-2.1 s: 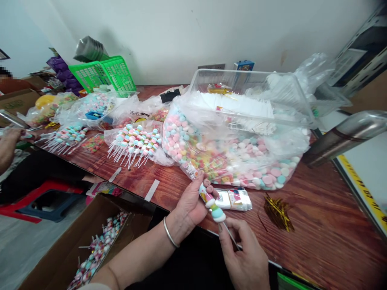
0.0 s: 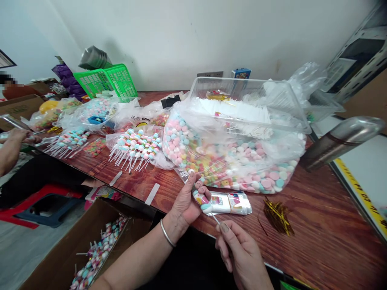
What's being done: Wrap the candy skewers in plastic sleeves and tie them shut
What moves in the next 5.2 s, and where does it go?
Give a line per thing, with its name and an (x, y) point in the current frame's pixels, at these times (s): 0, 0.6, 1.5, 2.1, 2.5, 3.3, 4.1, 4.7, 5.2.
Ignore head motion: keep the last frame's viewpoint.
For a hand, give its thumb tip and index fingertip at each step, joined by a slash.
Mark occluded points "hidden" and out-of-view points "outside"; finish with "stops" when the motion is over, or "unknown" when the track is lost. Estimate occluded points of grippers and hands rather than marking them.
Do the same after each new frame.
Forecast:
blue and white candy skewer: (199, 197) (200, 196) (205, 186) (214, 189) (220, 193) (236, 202) (229, 192) stops
printed clear plastic sleeve: (193, 188) (196, 191) (204, 185) (213, 186) (220, 190) (239, 203) (231, 189) stops
gold twist tie: hidden hidden hidden hidden hidden (247, 217) (224, 208) (221, 207) (220, 206)
left hand: (195, 173)/(198, 175) (197, 173)/(203, 179) (225, 195)/(234, 193) (226, 207)/(235, 203) (229, 216)/(233, 218) (214, 201)/(221, 207) (228, 204)/(226, 208) (219, 203)/(222, 215) (219, 204)/(222, 213)
right hand: (221, 222)/(216, 235) (220, 221)/(214, 232) (219, 216)/(225, 201) (226, 215)/(219, 211) (230, 218)/(223, 230) (251, 223)/(247, 224) (227, 208)/(228, 205) (224, 209)/(221, 211) (224, 209)/(221, 208)

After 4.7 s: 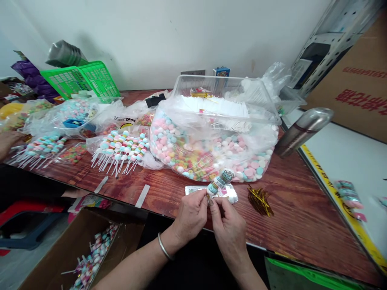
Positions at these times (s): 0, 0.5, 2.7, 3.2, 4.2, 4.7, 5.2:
stack of plastic sleeves: (207, 191) (207, 191) (207, 191) (218, 192) (223, 194) stops
printed clear plastic sleeve: hidden hidden hidden (227, 192) (241, 196) (217, 198) (197, 192)
right hand: (213, 201)/(210, 204) (212, 201)/(210, 200) (223, 189)/(223, 187) (238, 189)/(237, 189) (260, 198)/(259, 199) (227, 205)/(224, 198) (227, 205)/(225, 196)

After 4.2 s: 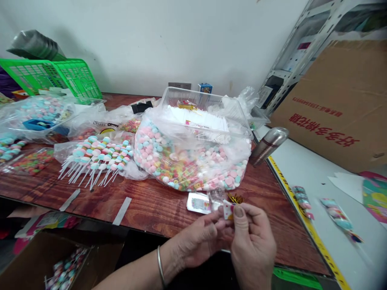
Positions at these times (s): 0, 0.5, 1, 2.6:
printed clear plastic sleeve: (223, 206) (201, 209) (181, 204) hidden
left hand: (221, 227)/(231, 215) (205, 215)/(204, 204) (174, 195)/(171, 201) unknown
right hand: (238, 207)/(237, 208) (210, 216)/(207, 208) (210, 216)/(208, 207) (151, 203)/(151, 190)

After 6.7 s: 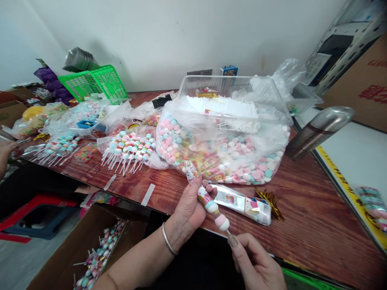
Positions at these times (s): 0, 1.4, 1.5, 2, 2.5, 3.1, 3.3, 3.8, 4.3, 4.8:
printed clear plastic sleeve: (196, 180) (197, 182) (197, 182) (198, 183) (199, 184) (201, 186) (205, 187) (206, 190) (203, 190) (203, 192)
pink, blue and white candy skewer: (213, 209) (214, 209) (214, 210) (216, 208) (214, 209) (215, 207) (213, 202) (211, 199) (209, 200) (206, 197)
left hand: (202, 174)/(203, 177) (199, 174)/(203, 178) (201, 174)/(204, 179) (201, 174)/(206, 181) (203, 177)/(209, 183) (204, 177)/(210, 185) (210, 182)/(217, 192) (211, 181)/(213, 184) (207, 179)/(210, 186) (207, 179)/(207, 181)
right hand: (229, 239)/(230, 256) (228, 238)/(228, 246) (229, 239)/(229, 243) (232, 235)/(231, 246) (226, 237)/(226, 239) (228, 233)/(227, 238) (225, 227)/(222, 231) (225, 224)/(222, 220) (227, 224)/(225, 234) (226, 218)/(222, 228)

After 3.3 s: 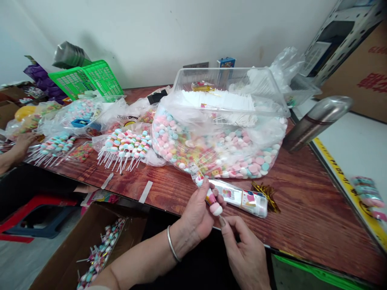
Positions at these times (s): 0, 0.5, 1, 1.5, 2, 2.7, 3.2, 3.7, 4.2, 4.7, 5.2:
pink, blue and white candy skewer: (209, 197) (208, 194) (205, 195) (203, 192) (205, 192) (206, 194) (208, 195) (209, 194) (210, 192) (211, 192) (209, 189)
left hand: (206, 178)/(213, 187) (207, 176)/(209, 180) (203, 174)/(206, 182) (203, 175)/(203, 177) (209, 178)/(212, 186) (196, 173)/(202, 179) (202, 175)/(207, 183) (204, 176)/(210, 182) (208, 175)/(213, 183) (207, 175)/(212, 180) (206, 177)/(213, 178)
right hand: (221, 221)/(219, 225) (221, 218)/(219, 214) (224, 218)/(221, 228) (222, 213)/(219, 222) (220, 215)/(220, 228) (224, 219)/(223, 232) (222, 223)/(220, 223) (225, 213)/(222, 229) (218, 215)/(217, 220) (220, 213)/(223, 226) (223, 211)/(222, 222)

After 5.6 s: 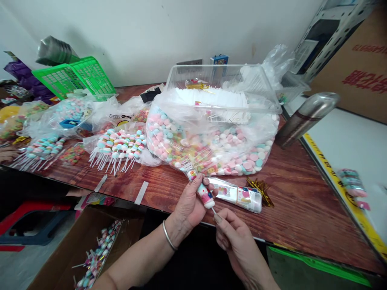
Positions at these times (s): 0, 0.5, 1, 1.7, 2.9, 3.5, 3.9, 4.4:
printed clear plastic sleeve: (200, 187) (202, 185) (199, 180) (212, 181) (226, 183) (216, 173) (240, 183) (240, 183)
pink, blue and white candy skewer: (202, 191) (203, 187) (201, 183) (213, 183) (224, 186) (215, 176) (236, 184) (238, 184)
gold twist tie: hidden hidden hidden hidden hidden (278, 193) (241, 197) (224, 195)
left hand: (202, 175)/(203, 177) (210, 183)/(214, 187) (215, 189)/(229, 190) (218, 195)/(232, 193) (229, 197)/(232, 197) (214, 186)/(218, 190) (219, 187)/(225, 187) (223, 191)/(225, 191)
right hand: (215, 214)/(219, 226) (215, 210)/(213, 213) (217, 202)/(213, 207) (222, 199)/(219, 206) (276, 200)/(271, 202) (283, 199)/(278, 202) (245, 204)/(241, 211) (225, 197)/(224, 202)

